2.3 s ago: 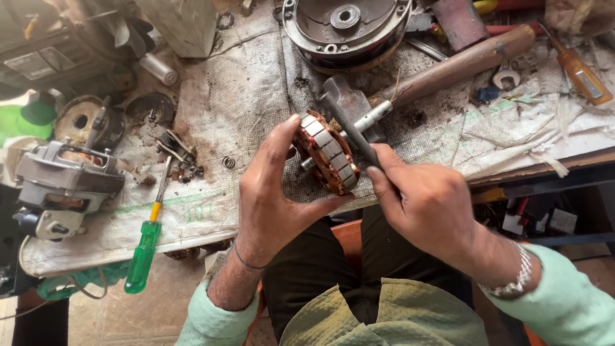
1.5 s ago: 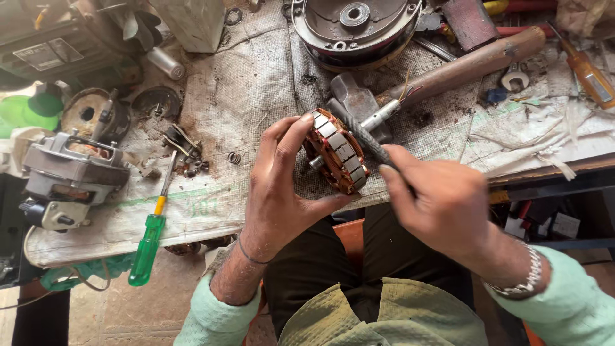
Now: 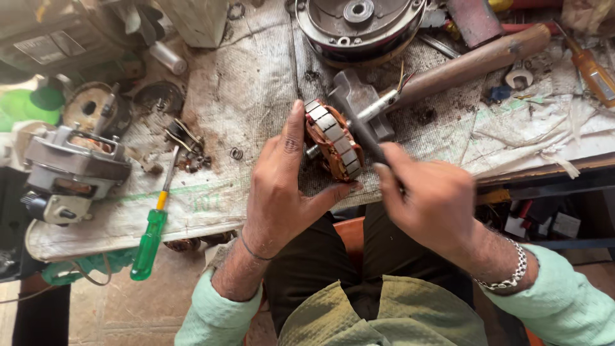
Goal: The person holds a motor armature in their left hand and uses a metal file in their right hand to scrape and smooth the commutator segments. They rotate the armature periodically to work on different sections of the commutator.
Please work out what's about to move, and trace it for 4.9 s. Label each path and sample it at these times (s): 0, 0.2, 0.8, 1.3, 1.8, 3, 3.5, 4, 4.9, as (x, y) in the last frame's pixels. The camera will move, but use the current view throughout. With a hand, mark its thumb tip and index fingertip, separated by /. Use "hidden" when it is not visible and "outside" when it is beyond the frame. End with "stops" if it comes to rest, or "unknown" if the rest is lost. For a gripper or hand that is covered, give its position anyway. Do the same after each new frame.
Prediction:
round metal file: (365, 136) (401, 132) (363, 135) (367, 143) (374, 145) (405, 145) (396, 143) (379, 150) (382, 136)
left hand: (353, 187)/(292, 102) (357, 187)/(292, 101) (358, 188)/(294, 101) (351, 184)/(301, 107) (355, 190)/(310, 114) (351, 181)/(289, 100) (354, 185)/(296, 103) (353, 185)/(291, 103) (350, 183)/(292, 107)
right hand: (386, 172)/(391, 148) (400, 163)/(408, 136) (382, 170)/(391, 149) (386, 175)/(390, 156) (389, 172)/(392, 156) (396, 160)/(401, 141) (395, 159)/(398, 147) (385, 168)/(391, 155) (392, 168)/(396, 158)

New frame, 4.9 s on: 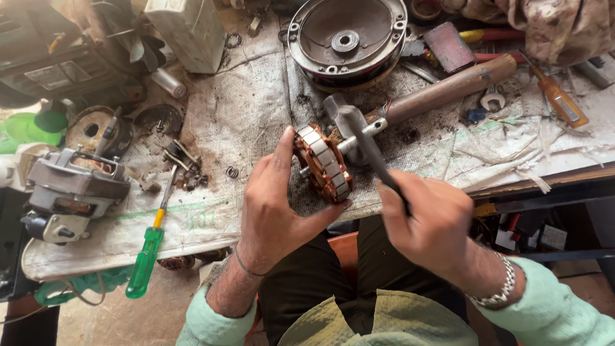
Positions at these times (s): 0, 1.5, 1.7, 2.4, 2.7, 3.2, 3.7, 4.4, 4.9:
copper-wound motor armature: (323, 163) (330, 164) (330, 163) (326, 162) (322, 160) (323, 161) (320, 160) (315, 167) (312, 156)
round metal file: (371, 154) (379, 152) (365, 160) (362, 156) (358, 157) (353, 158) (353, 158) (406, 131) (436, 118)
left hand: (342, 199)/(285, 128) (346, 205)/(306, 143) (347, 208)/(307, 143) (344, 205)/(293, 135) (343, 200)/(289, 127) (346, 202)/(290, 125) (349, 202)/(286, 124) (346, 204)/(297, 140) (312, 175)/(297, 144)
right hand: (381, 184)/(385, 174) (378, 171)/(386, 162) (375, 185)/(382, 177) (377, 184)/(385, 176) (371, 186)/(380, 177) (367, 187)/(379, 181) (369, 188)/(382, 187) (409, 170)/(406, 177) (434, 163)/(420, 170)

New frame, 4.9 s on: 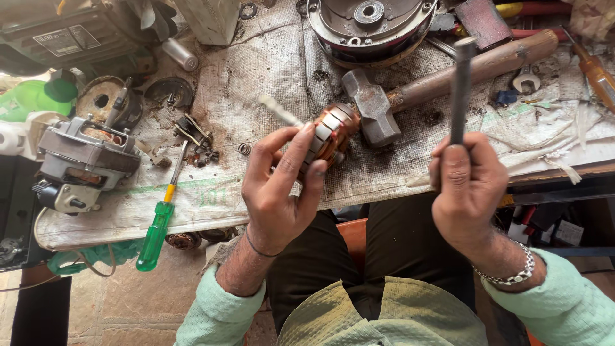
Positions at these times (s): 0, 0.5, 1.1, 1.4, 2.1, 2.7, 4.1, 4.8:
copper-wound motor armature: (327, 136) (320, 137) (332, 144) (328, 144) (333, 145) (336, 145) (335, 136) (333, 136)
round metal file: (460, 101) (508, 100) (510, 121) (474, 135) (476, 213) (429, 187) (440, 206) (407, 192)
left hand: (325, 157)/(311, 123) (351, 183)/(308, 120) (358, 198)/(329, 100) (360, 187)/(320, 94) (358, 185)/(327, 87) (360, 183)/(326, 86) (358, 169)/(324, 81) (359, 176)/(324, 78)
right hand: (455, 149)/(438, 157) (450, 145)/(449, 133) (437, 144)/(458, 120) (394, 143)/(410, 116) (386, 170)/(402, 153) (375, 165)/(388, 145) (383, 176)/(399, 160) (369, 176)/(381, 163)

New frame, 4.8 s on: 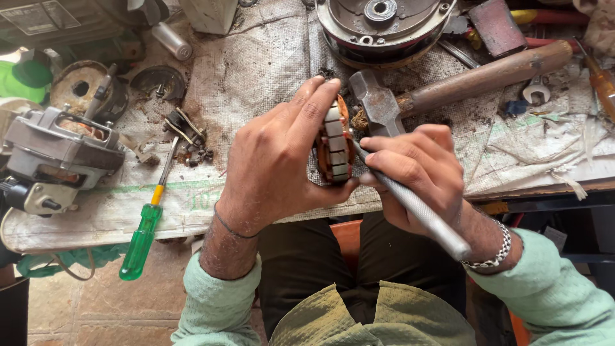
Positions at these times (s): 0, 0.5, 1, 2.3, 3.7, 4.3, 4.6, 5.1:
round metal file: (409, 200) (410, 203) (404, 198) (407, 192) (459, 212) (464, 187) (457, 185) (456, 176)
left hand: (360, 180)/(329, 76) (367, 182)/(331, 76) (357, 188)/(333, 76) (357, 177)/(329, 69) (354, 178)/(330, 72) (351, 187)/(345, 86) stops
right hand: (371, 181)/(383, 169) (370, 182)/(384, 168) (372, 177)/(388, 166) (367, 178)/(378, 165) (392, 181)/(404, 159) (384, 167)/(392, 150) (389, 169)/(398, 155) (383, 162)/(391, 148)

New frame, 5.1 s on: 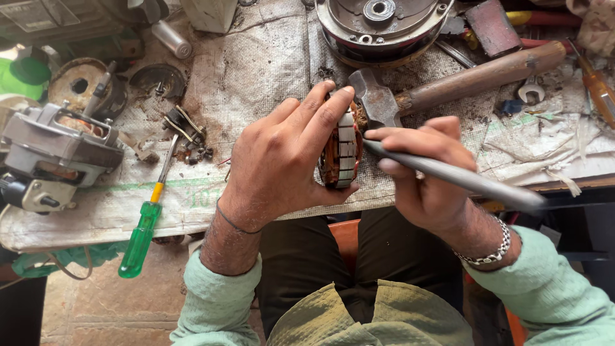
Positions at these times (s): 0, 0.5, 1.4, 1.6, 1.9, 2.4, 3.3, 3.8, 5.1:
copper-wound motor armature: (343, 143) (343, 143) (343, 144) (343, 144) (341, 142) (337, 131) (338, 136) stops
round metal file: (454, 174) (459, 181) (442, 170) (459, 182) (438, 171) (428, 167) (475, 202) (460, 182) (470, 197)
left hand: (350, 187)/(349, 86) (350, 185)/(349, 86) (348, 187)/(348, 88) (348, 187)/(349, 89) (349, 185)/(347, 84) (350, 174)/(333, 66) (354, 171)/(332, 75) (354, 172)/(334, 76) (354, 175)/(337, 76)
right hand: (381, 160)/(389, 147) (381, 165)/(390, 147) (374, 160)/(379, 146) (379, 164)/(382, 148) (375, 158)/(380, 148) (377, 153)/(380, 146) (397, 182)/(403, 158) (385, 163)/(395, 143) (395, 170)/(401, 151)

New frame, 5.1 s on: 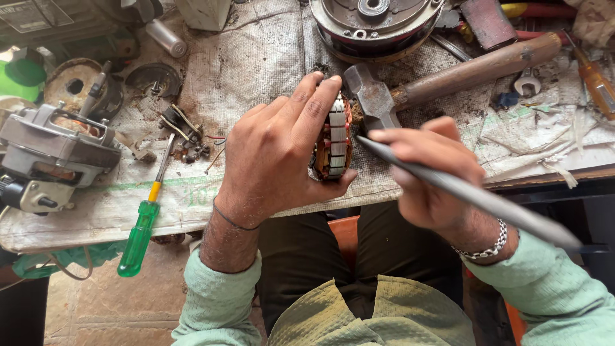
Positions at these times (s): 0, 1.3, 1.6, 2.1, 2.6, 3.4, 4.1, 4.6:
round metal file: (466, 190) (480, 186) (464, 178) (471, 180) (478, 182) (438, 158) (474, 193) (485, 180)
left hand: (352, 171)/(332, 72) (354, 172)/(338, 74) (353, 171)/(338, 75) (351, 173)/(337, 74) (353, 174)/(339, 75) (344, 182)/(339, 70) (347, 171)/(335, 78) (349, 172)/(341, 80)
right hand: (391, 165)/(397, 145) (407, 156)/(417, 139) (388, 162)/(394, 143) (398, 158)/(402, 141) (405, 161)/(412, 143) (373, 153)/(375, 137) (404, 163)/(414, 145) (415, 157)/(419, 135)

